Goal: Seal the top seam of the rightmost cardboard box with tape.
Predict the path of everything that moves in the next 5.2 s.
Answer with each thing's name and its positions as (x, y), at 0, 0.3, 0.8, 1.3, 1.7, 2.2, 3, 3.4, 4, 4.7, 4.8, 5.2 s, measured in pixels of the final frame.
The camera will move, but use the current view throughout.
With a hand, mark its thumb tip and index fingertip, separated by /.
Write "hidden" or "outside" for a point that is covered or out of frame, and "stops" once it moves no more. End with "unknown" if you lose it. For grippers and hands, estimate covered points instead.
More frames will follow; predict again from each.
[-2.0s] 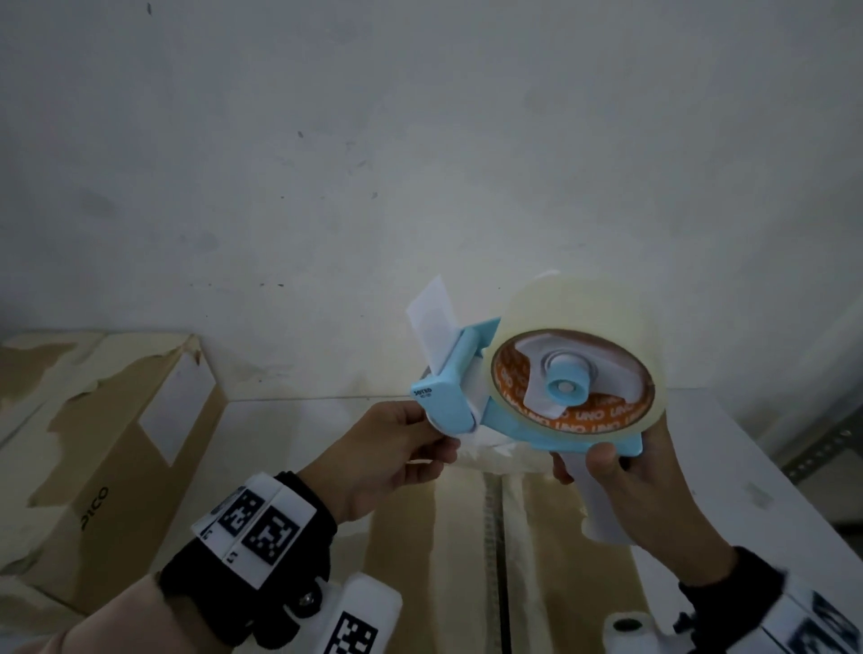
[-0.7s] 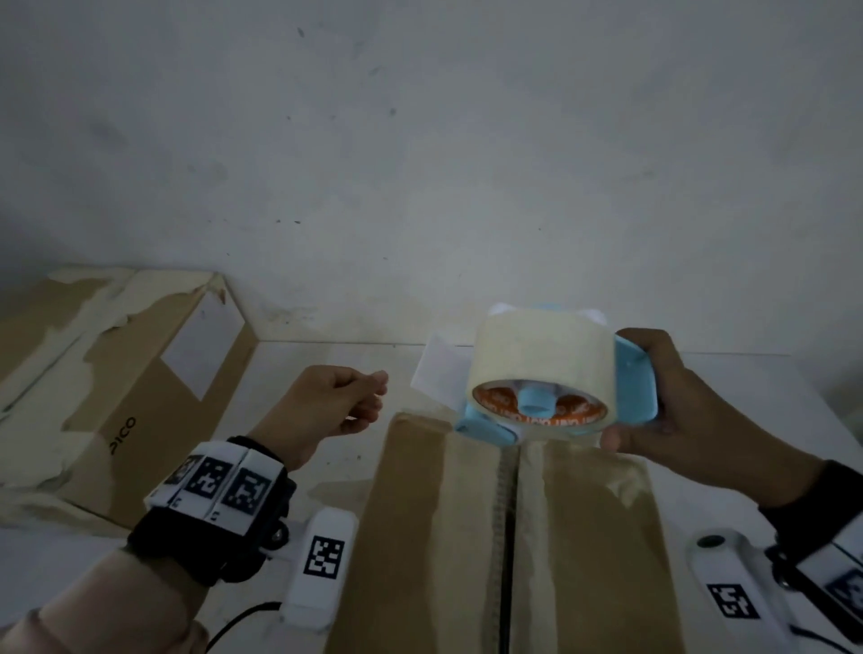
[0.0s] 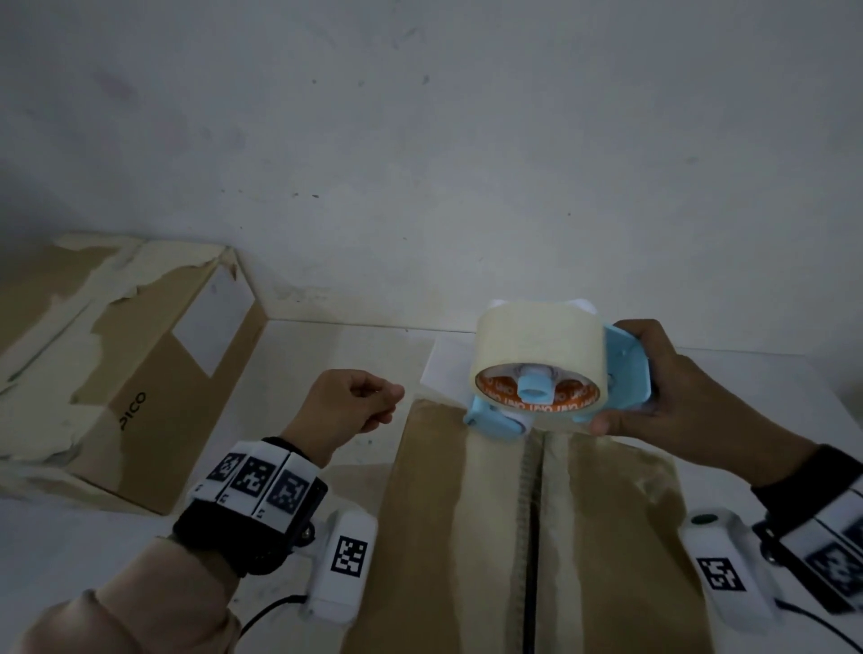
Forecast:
blue tape dispenser with clear tape roll: (546, 372) (559, 367) (562, 365) (566, 376) (572, 371) (567, 368) (715, 443) (695, 438) outside (817, 614) (812, 588) (711, 545)
cardboard box with pale torn center seam: (531, 553) (531, 553) (531, 553) (535, 560) (497, 548) (482, 556) (448, 602) (483, 607) (483, 620) (466, 612) stops
left hand: (402, 386)/(399, 393) (412, 402)/(411, 416) (408, 420)/(415, 461) (448, 450)/(437, 416) (440, 426)/(425, 390) (472, 441)/(459, 378) (471, 434)/(461, 373) (558, 471)/(535, 427) (568, 473)/(546, 411) (572, 478)/(546, 413) (574, 480)/(546, 413) (585, 493)/(545, 407)
right hand: (604, 439)/(598, 340) (607, 438)/(603, 340) (613, 437)/(608, 340) (623, 452)/(613, 348) (597, 449)/(619, 364) (583, 437)/(621, 359) (749, 533)/(774, 422) (742, 520)/(755, 418) outside outside outside (741, 626)/(747, 559)

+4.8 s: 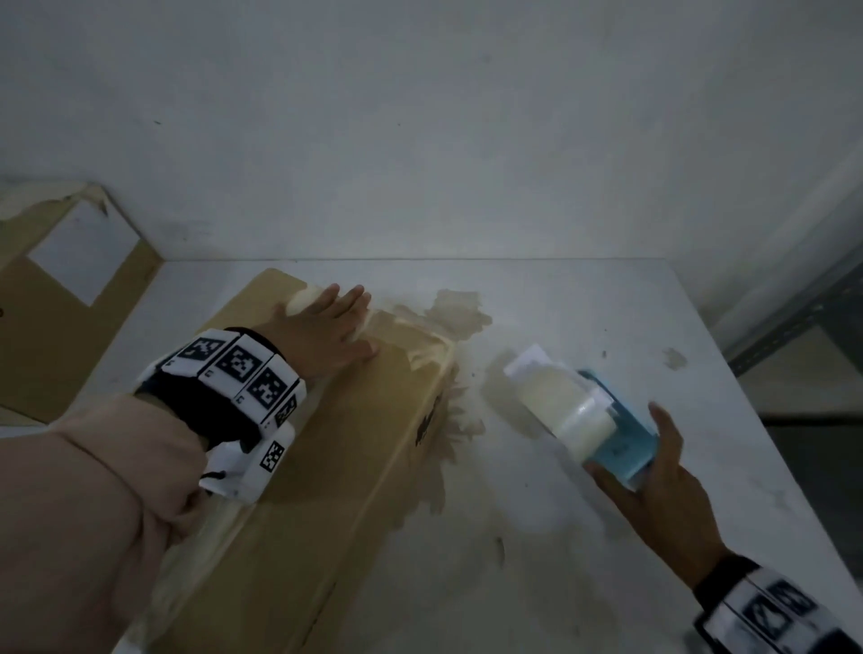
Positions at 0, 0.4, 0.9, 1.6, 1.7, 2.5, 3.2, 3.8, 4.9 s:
blue tape dispenser with clear tape roll: (583, 418) (531, 405) (482, 398) stops
cardboard box with pale torn center seam: (290, 456) (290, 456) (263, 463) (276, 452) (291, 454) (278, 425) stops
left hand: (375, 344)/(366, 297) (374, 348)/(359, 289) (358, 355)/(354, 295) (277, 335)/(248, 253) (274, 345)/(247, 263) (321, 346)/(333, 299) (315, 340)/(304, 319) (283, 329)/(268, 322) (285, 331)/(306, 279)
right hand: (587, 476)/(643, 407) (550, 466)/(559, 414) (393, 362)/(460, 333) (426, 350)/(467, 302) (423, 342)/(453, 291) (324, 353)/(345, 307) (372, 345)/(415, 318) (385, 341)/(425, 321) (387, 346)/(416, 298)

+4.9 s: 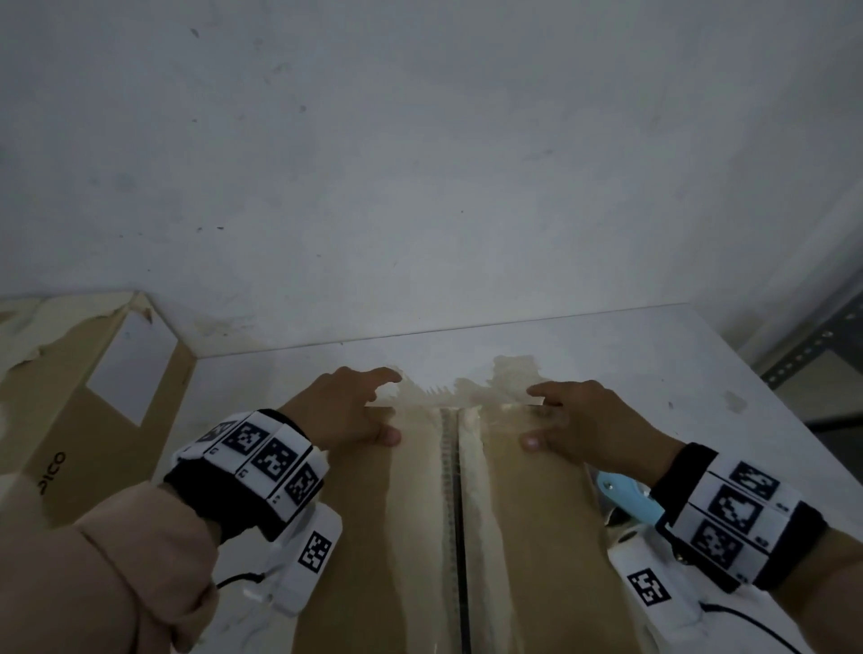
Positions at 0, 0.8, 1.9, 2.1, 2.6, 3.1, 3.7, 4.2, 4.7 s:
cardboard box with pale torn center seam: (460, 550) (460, 550) (460, 550) (460, 550) (460, 550) (425, 494) (396, 476) (375, 459) (373, 463)
left hand: (405, 438)/(405, 375) (403, 434)/(402, 384) (432, 473)/(443, 406) (436, 474)/(445, 414) (420, 479)/(424, 417) (389, 537)/(381, 457) (385, 530)/(363, 457) (366, 513)/(360, 509) (387, 571)/(367, 514)
right hand: (515, 439)/(521, 382) (523, 518)/(508, 406) (524, 498)/(505, 425) (566, 525)/(519, 430) (532, 438)/(510, 383) (467, 406)/(457, 374) (447, 524)/(439, 497) (422, 551)/(410, 523) (451, 567)/(437, 487)

